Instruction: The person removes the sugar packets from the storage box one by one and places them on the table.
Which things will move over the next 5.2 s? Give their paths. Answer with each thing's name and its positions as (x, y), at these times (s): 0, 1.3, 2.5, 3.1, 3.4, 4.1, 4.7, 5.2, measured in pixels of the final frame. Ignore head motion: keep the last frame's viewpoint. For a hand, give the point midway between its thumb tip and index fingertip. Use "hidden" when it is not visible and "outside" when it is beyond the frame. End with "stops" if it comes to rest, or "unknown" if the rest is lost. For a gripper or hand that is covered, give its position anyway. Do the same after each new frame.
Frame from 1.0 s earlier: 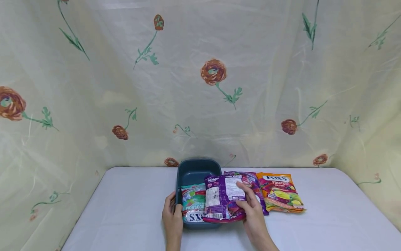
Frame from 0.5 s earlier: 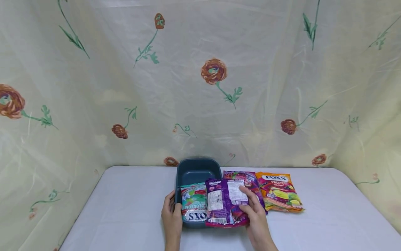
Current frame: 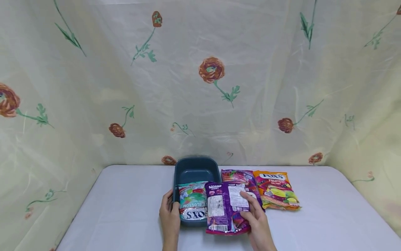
purple Fox's candy packet with white nutrition label: (228, 208) (241, 219) (251, 230) (251, 233) stops
right hand: (246, 195) (259, 208) (269, 217) (269, 222) (269, 223) (272, 220) (276, 215) (279, 210)

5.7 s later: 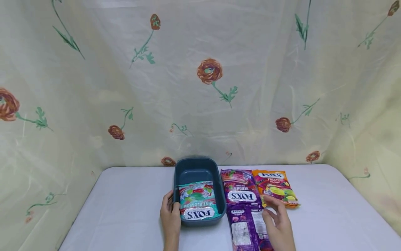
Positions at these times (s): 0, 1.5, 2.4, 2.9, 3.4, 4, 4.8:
right hand: (268, 197) (225, 196) (216, 187) (211, 179) (210, 181) (212, 182) (207, 181)

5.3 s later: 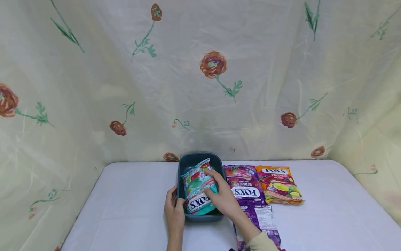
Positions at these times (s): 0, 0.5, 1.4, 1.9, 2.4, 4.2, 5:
teal Fox's mint blossom candy packet: (201, 188) (207, 187) (224, 187) (238, 190) (255, 197) hidden (292, 224)
right hand: (212, 175) (222, 173) (242, 173) (256, 176) (273, 184) unknown

